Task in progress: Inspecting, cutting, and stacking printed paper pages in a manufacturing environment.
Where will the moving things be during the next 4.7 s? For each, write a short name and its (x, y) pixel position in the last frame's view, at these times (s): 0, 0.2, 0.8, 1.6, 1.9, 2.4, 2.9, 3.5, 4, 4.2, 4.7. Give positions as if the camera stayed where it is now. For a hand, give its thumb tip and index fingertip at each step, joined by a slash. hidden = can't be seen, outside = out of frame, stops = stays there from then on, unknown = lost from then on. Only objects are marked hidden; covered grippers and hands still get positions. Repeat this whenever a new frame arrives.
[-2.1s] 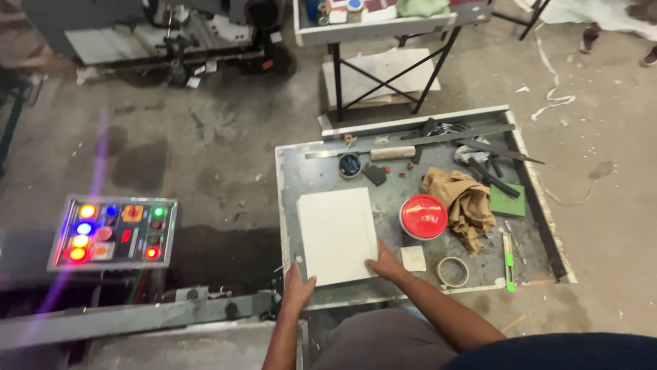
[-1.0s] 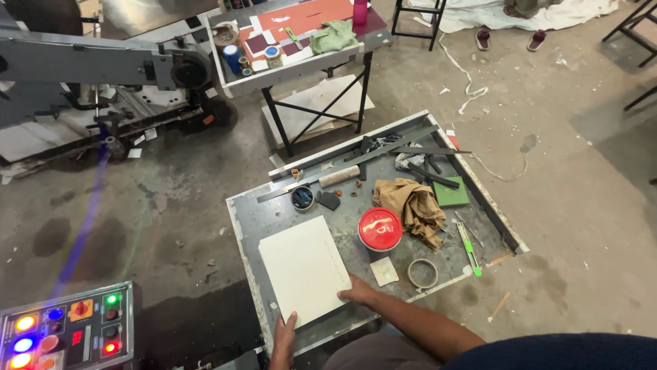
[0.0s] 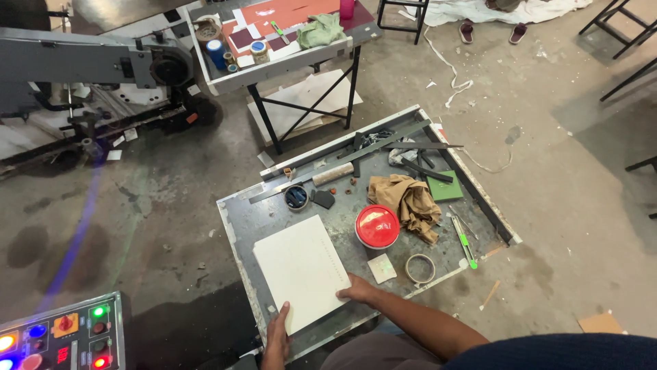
stack of white printed pages: (302, 272) (300, 269) (298, 271) (297, 276) (295, 296) (318, 327) outside (302, 356) (295, 328) (298, 327) (319, 330)
plastic tub with red lid: (377, 228) (377, 228) (377, 228) (377, 228) (377, 228) (377, 228) (377, 228) (386, 307) (366, 241) (372, 219) (380, 134)
left hand: (287, 303)/(287, 310) (286, 299)/(288, 305) (282, 300)/(285, 307) (273, 307)/(282, 312) (270, 327)/(282, 333) (291, 363)/(301, 367) outside outside (278, 363)/(276, 369) (281, 363)/(277, 369) (296, 360)/(293, 360)
right hand: (337, 295)/(334, 278) (336, 292)/(334, 274) (331, 289)/(329, 279) (330, 260)/(321, 279) (321, 278)/(313, 291) (338, 337)/(340, 333) outside (401, 319)/(399, 317) (373, 263)/(377, 263) (378, 240)/(383, 238) (429, 245)/(426, 250)

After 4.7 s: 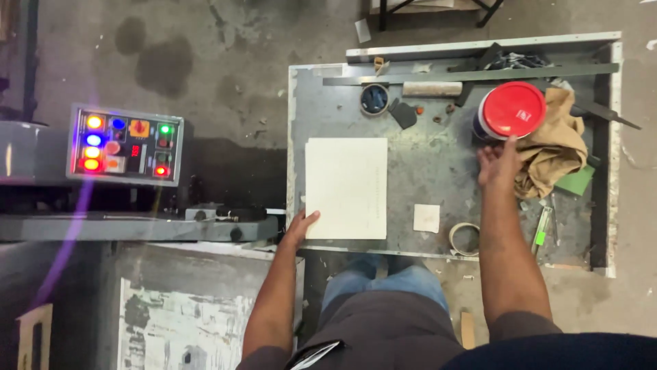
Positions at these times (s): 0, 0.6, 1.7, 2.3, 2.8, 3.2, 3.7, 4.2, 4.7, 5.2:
stack of white printed pages: (346, 188) (354, 156) (366, 130) (364, 106) (366, 110) (365, 108) (378, 118) (327, 153) (244, 238) (223, 254)
left hand: (318, 209)/(317, 204) (327, 179)/(330, 187) (333, 153)/(338, 162) (305, 142)/(335, 139) (335, 123)/(347, 139) (338, 124)/(349, 136) (358, 133)/(350, 129) (322, 187)/(294, 180) (273, 274)/(232, 270) (263, 280)/(216, 278)
right hand: (505, 134)/(498, 138) (387, 166)/(382, 177) (397, 142)/(387, 152) (395, 112)/(388, 122) (398, 110)/(391, 122) (399, 114)/(391, 124) (412, 141)/(403, 146) (369, 180)/(359, 182) (340, 243)/(329, 239) (265, 262)/(199, 257)

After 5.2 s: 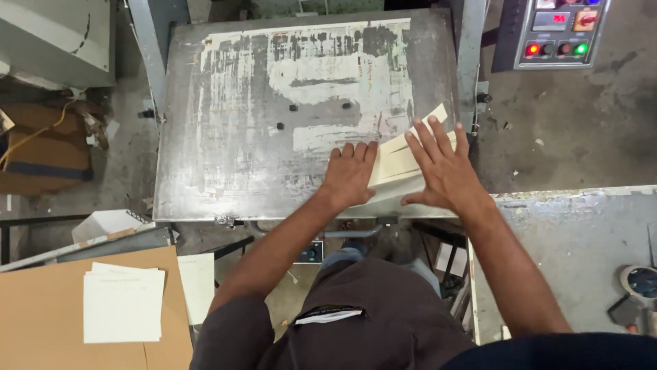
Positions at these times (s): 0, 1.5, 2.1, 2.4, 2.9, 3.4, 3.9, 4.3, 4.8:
stack of white printed pages: (409, 156) (400, 155) (400, 154) (398, 149) (395, 154) (395, 155) (397, 151) (397, 152) (388, 151)
left hand: (371, 194)/(371, 143) (354, 172)/(338, 134) (365, 199)/(324, 144) (363, 197)/(326, 142) (361, 186)/(335, 148) (358, 187)/(335, 149) (362, 191)/(333, 139) (359, 182)/(339, 144) (348, 165)/(339, 151)
right hand: (405, 205)/(412, 135) (435, 166)/(439, 127) (432, 174)/(432, 151) (431, 174)/(431, 147) (423, 169)/(427, 149) (425, 176)/(428, 155) (426, 177)/(429, 160) (430, 179)/(436, 165) (429, 150)/(434, 137)

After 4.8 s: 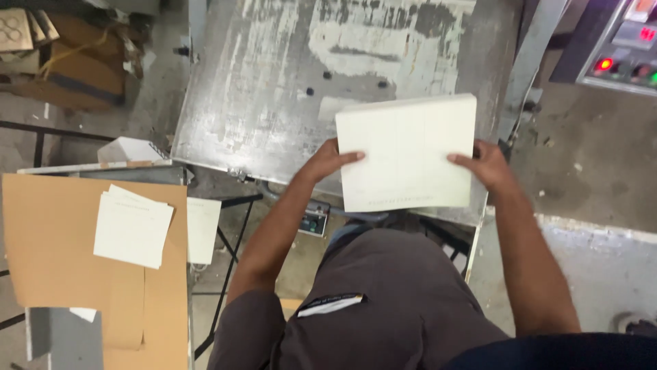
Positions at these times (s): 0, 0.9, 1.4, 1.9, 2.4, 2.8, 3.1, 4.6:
stack of white printed pages: (407, 153) (382, 172) (459, 204) (506, 291) (519, 263) (525, 260) (528, 260) (537, 283)
left hand: (363, 159)/(357, 142) (341, 170)/(346, 172) (409, 201)/(412, 197) (467, 271)/(466, 264) (475, 254)/(471, 250) (475, 251)/(471, 249) (467, 246)/(464, 247) (295, 242)/(295, 236)
right hand: (449, 161)/(458, 148) (423, 175)/(439, 166) (505, 229)/(532, 214) (548, 315)/(551, 309) (561, 285)/(564, 279) (554, 276)/(585, 265) (513, 267)/(538, 253) (489, 282)/(508, 269)

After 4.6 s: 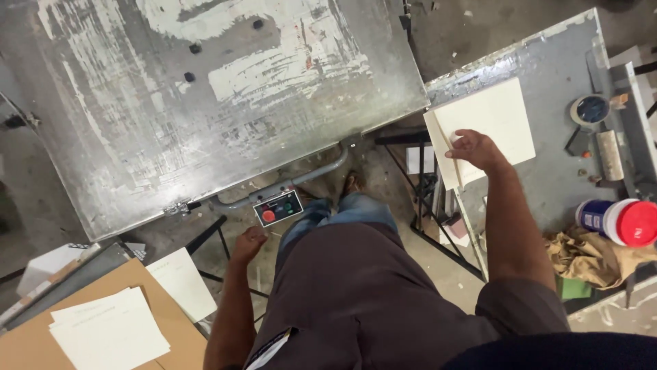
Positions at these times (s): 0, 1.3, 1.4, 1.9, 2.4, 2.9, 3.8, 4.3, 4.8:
single white printed page: (479, 132) (474, 118) (477, 122) (468, 56) (252, 119) (251, 106) (255, 97) stops
left hand: (265, 236)/(261, 230) (291, 233)/(282, 226) (291, 233)/(284, 228) (286, 217)/(286, 215) (261, 169)/(272, 164) (255, 155)/(264, 150) (245, 153)/(252, 147) (242, 153)/(247, 147) (245, 158)/(230, 145)
right hand: (446, 156)/(454, 134) (436, 144)/(444, 132) (445, 141)/(449, 137) (478, 110)/(474, 113) (283, 162)/(278, 160) (285, 154)/(275, 134) (302, 108)/(297, 89) (291, 98)/(290, 78) (285, 87)/(285, 73)

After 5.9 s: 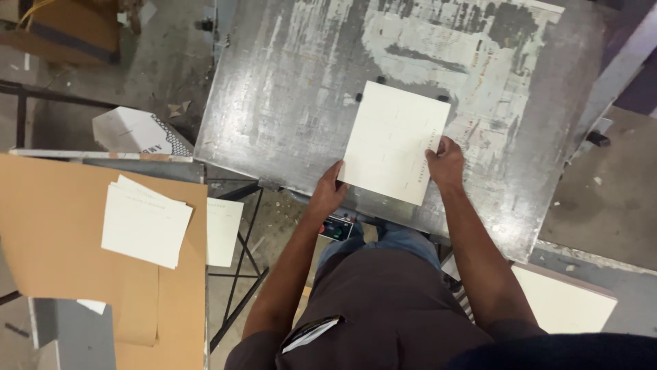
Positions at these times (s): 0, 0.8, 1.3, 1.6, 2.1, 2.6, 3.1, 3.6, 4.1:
single white printed page: (394, 142) (395, 143) (412, 143) (408, 146) (411, 143) (426, 99) hidden hidden hidden
left hand: (347, 184)/(341, 160) (348, 185)/(340, 162) (335, 199)/(331, 180) (335, 251)/(341, 243) (339, 253)/(342, 239) (321, 252)/(322, 241) (296, 229)/(299, 222) (300, 230)/(297, 223) (327, 212)/(331, 201)
right hand: (428, 150)/(436, 139) (426, 147)/(443, 135) (436, 153)/(458, 133) (435, 151)/(443, 129) (426, 152)/(450, 121) (445, 93)/(482, 62) (414, 162)/(422, 143) (452, 205)/(454, 195) (420, 206)/(422, 193)

